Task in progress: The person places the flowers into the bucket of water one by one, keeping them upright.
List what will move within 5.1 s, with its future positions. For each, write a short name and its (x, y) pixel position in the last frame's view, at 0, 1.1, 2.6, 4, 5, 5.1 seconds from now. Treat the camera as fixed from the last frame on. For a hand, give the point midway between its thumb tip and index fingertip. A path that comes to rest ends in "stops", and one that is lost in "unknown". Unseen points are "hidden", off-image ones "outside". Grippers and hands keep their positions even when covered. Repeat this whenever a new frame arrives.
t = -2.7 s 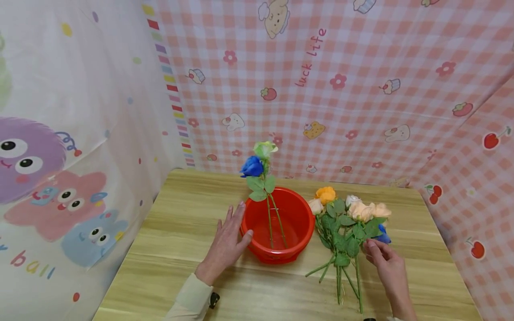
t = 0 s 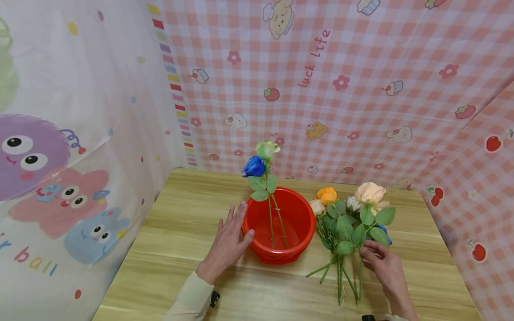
large peach rose: (362, 231) (360, 207) (329, 170) (293, 180) (277, 184) (277, 184)
right hand: (356, 241) (350, 219) (318, 189) (288, 197) (277, 201) (277, 201)

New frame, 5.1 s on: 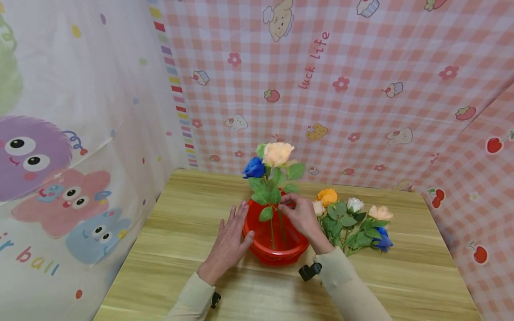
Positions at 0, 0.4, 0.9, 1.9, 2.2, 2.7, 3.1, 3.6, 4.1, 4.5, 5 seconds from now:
large peach rose: (277, 185) (274, 187) (273, 189) (275, 194) (276, 195) stops
right hand: (277, 202) (274, 204) (274, 206) (274, 208) (276, 204) (285, 196) (295, 197) (312, 200) (328, 206) (341, 212) (347, 222)

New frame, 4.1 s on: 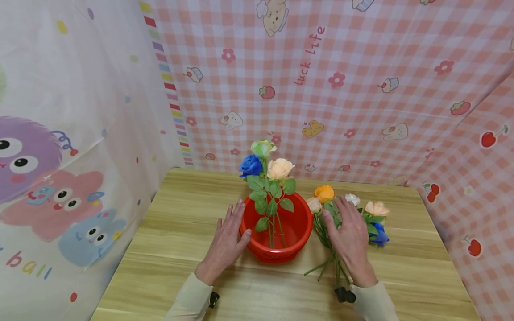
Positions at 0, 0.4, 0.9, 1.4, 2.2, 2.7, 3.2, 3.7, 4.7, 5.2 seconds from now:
orange rose: (327, 206) (327, 206) (327, 206) (327, 206) (327, 206) (327, 206) (330, 222) (331, 221) (347, 211) (352, 201)
right hand: (325, 203) (338, 209) (344, 219) (344, 228) (336, 236) (332, 238) (330, 241) (333, 241) (342, 230) (347, 221)

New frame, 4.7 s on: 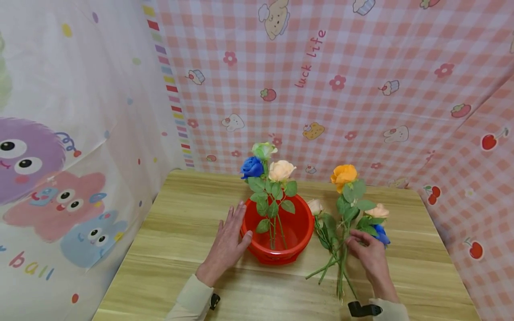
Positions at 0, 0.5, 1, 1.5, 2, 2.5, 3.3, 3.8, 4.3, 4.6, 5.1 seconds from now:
orange rose: (349, 212) (354, 201) (357, 194) (353, 187) (347, 178) (338, 170) (320, 162) (307, 163) (297, 168) (291, 173) (283, 177)
right hand: (343, 232) (348, 223) (347, 217) (344, 212) (338, 205) (330, 197) (313, 189) (302, 187) (293, 192) (289, 196) (284, 201)

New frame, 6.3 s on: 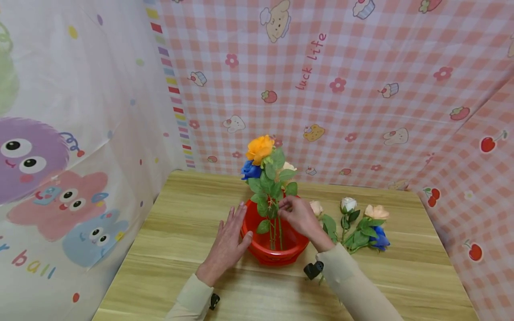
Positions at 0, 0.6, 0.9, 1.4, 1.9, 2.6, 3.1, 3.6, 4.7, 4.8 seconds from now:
right hand: (276, 208) (275, 211) (274, 211) (273, 209) (278, 205) (292, 205) (307, 211) (322, 218) (345, 232) (345, 233)

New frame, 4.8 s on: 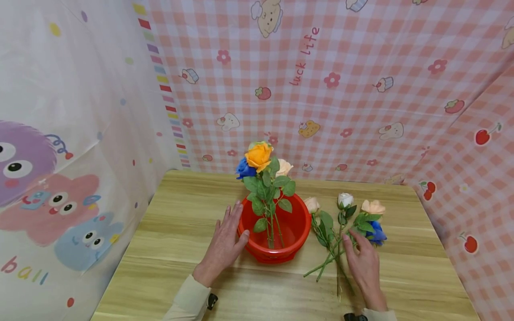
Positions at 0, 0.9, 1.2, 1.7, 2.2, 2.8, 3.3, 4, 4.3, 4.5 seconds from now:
small peach rose: (355, 222) (355, 222) (355, 222) (356, 223) (357, 224) (357, 224) (358, 223) (359, 224) (361, 220) (364, 217)

